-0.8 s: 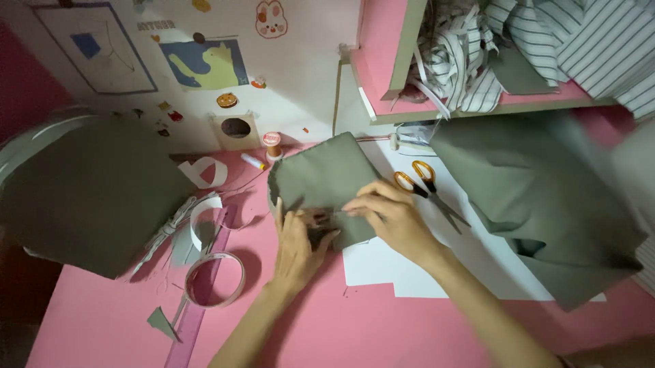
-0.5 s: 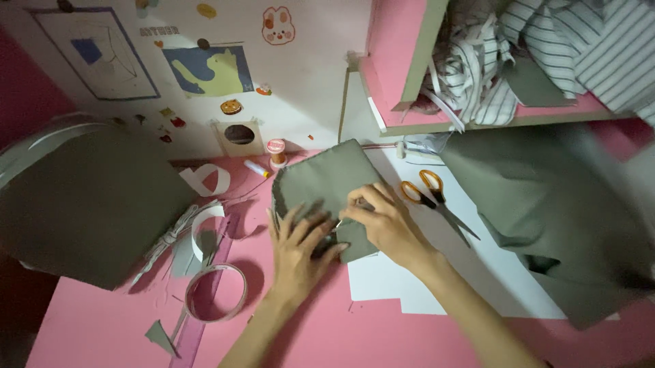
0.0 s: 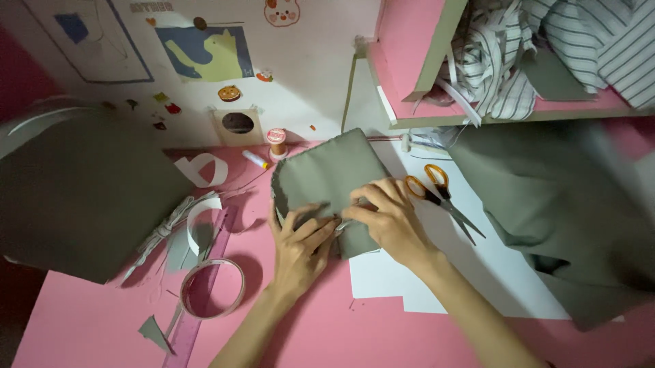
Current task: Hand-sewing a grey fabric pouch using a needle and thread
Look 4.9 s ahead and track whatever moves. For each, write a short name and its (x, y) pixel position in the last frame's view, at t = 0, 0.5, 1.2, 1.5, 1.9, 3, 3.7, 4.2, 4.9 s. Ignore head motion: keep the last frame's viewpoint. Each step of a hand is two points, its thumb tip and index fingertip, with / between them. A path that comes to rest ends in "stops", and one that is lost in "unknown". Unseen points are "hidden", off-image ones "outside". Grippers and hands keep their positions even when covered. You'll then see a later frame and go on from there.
grey fabric pouch: (331, 193) (331, 195) (335, 202) (336, 204) (335, 211) (337, 213) (337, 213) (337, 212) (348, 229)
sewing needle with thread: (341, 224) (340, 224) (333, 228) (329, 228) (325, 225) (324, 232) (323, 229) (324, 230) (336, 241)
left hand: (334, 228)/(339, 225) (331, 227)/(338, 226) (325, 234)/(332, 232) (325, 232)/(330, 230) (322, 236)/(326, 235) (322, 239)/(328, 235) (322, 238)/(327, 236) (323, 233)/(327, 234) (333, 253)/(333, 262)
right hand: (363, 204)/(350, 217) (362, 203)/(348, 217) (350, 203)/(334, 227) (345, 202)/(334, 226) (341, 200)/(331, 219) (348, 206)/(321, 227) (342, 205)/(318, 228) (334, 210)/(325, 229) (345, 236)/(331, 236)

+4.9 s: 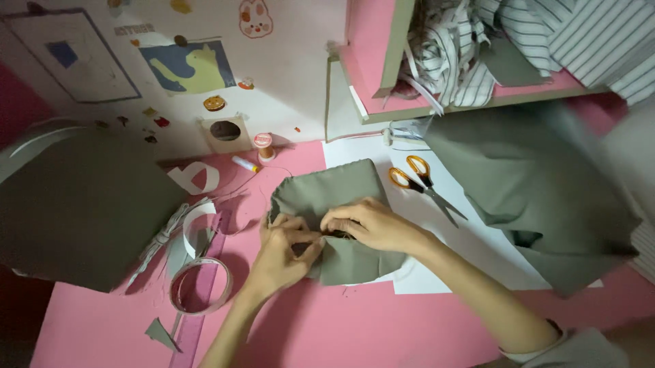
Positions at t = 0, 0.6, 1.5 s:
right hand: (331, 227)/(318, 228) (338, 238)/(334, 243) (336, 236)/(332, 240)

